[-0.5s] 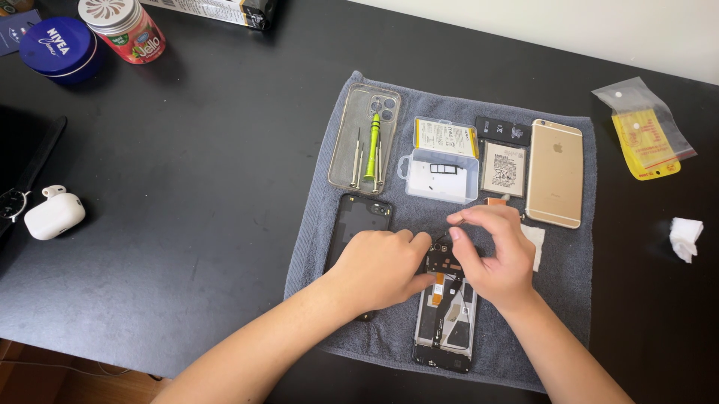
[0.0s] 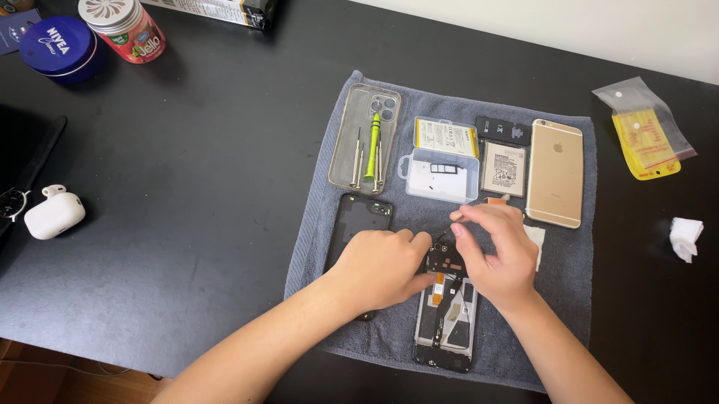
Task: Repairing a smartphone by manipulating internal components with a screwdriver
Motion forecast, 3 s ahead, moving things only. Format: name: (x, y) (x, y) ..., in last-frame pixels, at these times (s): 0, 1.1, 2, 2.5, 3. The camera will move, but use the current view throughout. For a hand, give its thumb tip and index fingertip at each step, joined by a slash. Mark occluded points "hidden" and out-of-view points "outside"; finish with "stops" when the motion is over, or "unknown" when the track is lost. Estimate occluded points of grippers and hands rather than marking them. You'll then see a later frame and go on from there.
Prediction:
small silver screwdriver: (458, 220) (461, 219) (471, 209) stops
left hand: (426, 278)/(414, 255) (426, 274)/(415, 251) (424, 239)/(440, 226) (427, 237)/(443, 219) (428, 242)/(443, 226)
right hand: (457, 222)/(459, 211) (465, 223)/(473, 204) (471, 215)/(484, 199) (473, 215)/(486, 199) (474, 214)/(490, 197)

